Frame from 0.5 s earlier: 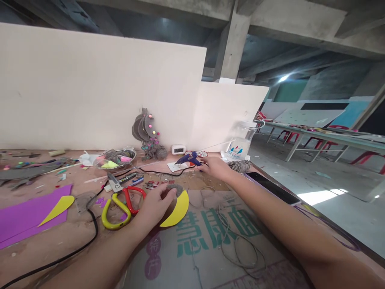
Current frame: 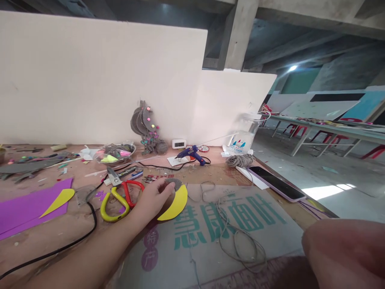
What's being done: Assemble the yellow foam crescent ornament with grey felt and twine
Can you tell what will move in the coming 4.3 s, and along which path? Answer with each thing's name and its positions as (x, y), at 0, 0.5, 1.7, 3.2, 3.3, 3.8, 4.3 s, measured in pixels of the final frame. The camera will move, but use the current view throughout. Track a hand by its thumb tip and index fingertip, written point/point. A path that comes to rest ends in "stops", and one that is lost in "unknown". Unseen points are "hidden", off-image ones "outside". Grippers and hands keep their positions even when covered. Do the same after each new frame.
yellow foam and grey felt crescent: (178, 201) (176, 197) (175, 200) (173, 191) (174, 190) (177, 181) (174, 192)
left hand: (174, 185)/(170, 193) (171, 182)/(167, 191) (172, 184)/(167, 193) (175, 183)/(169, 189) (175, 183)/(170, 188) (166, 176)/(166, 183) (172, 180)/(169, 189)

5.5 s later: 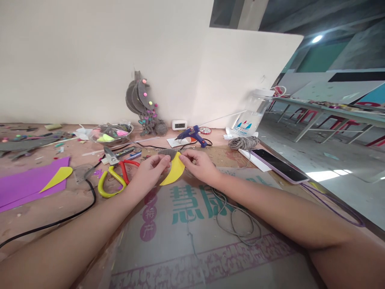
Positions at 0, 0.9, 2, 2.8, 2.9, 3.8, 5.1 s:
yellow foam and grey felt crescent: (175, 169) (176, 167) (182, 195) (181, 187) (181, 185) (177, 194) (177, 195)
small metal craft knife: hidden hidden hidden (199, 173) (200, 174) (192, 174) (190, 175)
left hand: (172, 156)/(170, 165) (171, 158)/(171, 160) (179, 176)/(174, 184) (176, 165)/(174, 177) (177, 166)/(174, 177) (178, 169)/(172, 179) (177, 170)/(174, 178)

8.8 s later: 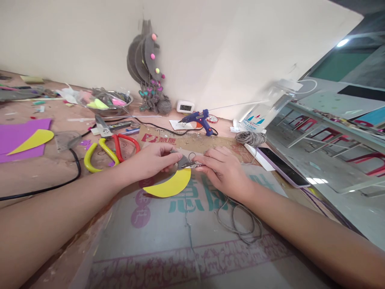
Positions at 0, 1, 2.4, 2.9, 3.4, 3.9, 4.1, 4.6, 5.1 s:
yellow foam and grey felt crescent: (175, 181) (175, 182) (176, 182) (177, 183) (177, 183) (177, 184) (177, 184) (178, 182) (184, 177)
small metal craft knife: (194, 165) (193, 166) (193, 165) (195, 163) (197, 163) (195, 167) (195, 168) (202, 159) (207, 169)
left hand: (183, 156)/(175, 165) (183, 155)/(175, 164) (184, 156)/(175, 165) (183, 155)/(176, 164) (184, 154)/(177, 164) (184, 154)/(176, 164) (184, 155)/(177, 164) (184, 155)/(177, 164) (189, 163)/(178, 172)
right hand: (198, 168)/(194, 160) (198, 169)/(193, 160) (197, 170)/(192, 161) (199, 168)/(195, 159) (200, 167)/(196, 158) (199, 170)/(194, 162) (200, 173)/(194, 164) (200, 166)/(199, 157) (195, 171)/(196, 175)

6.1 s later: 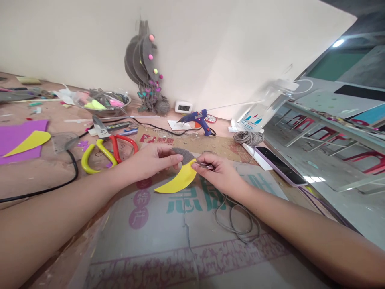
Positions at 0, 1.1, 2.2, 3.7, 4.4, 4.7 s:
yellow foam and grey felt crescent: (182, 176) (180, 179) (179, 187) stops
small metal craft knife: (206, 165) (206, 170) (199, 168) (195, 169) stops
left hand: (185, 159)/(179, 167) (184, 158)/(178, 168) (184, 162)/(175, 171) stops
right hand: (193, 167)/(195, 171) (194, 172)/(197, 174) stops

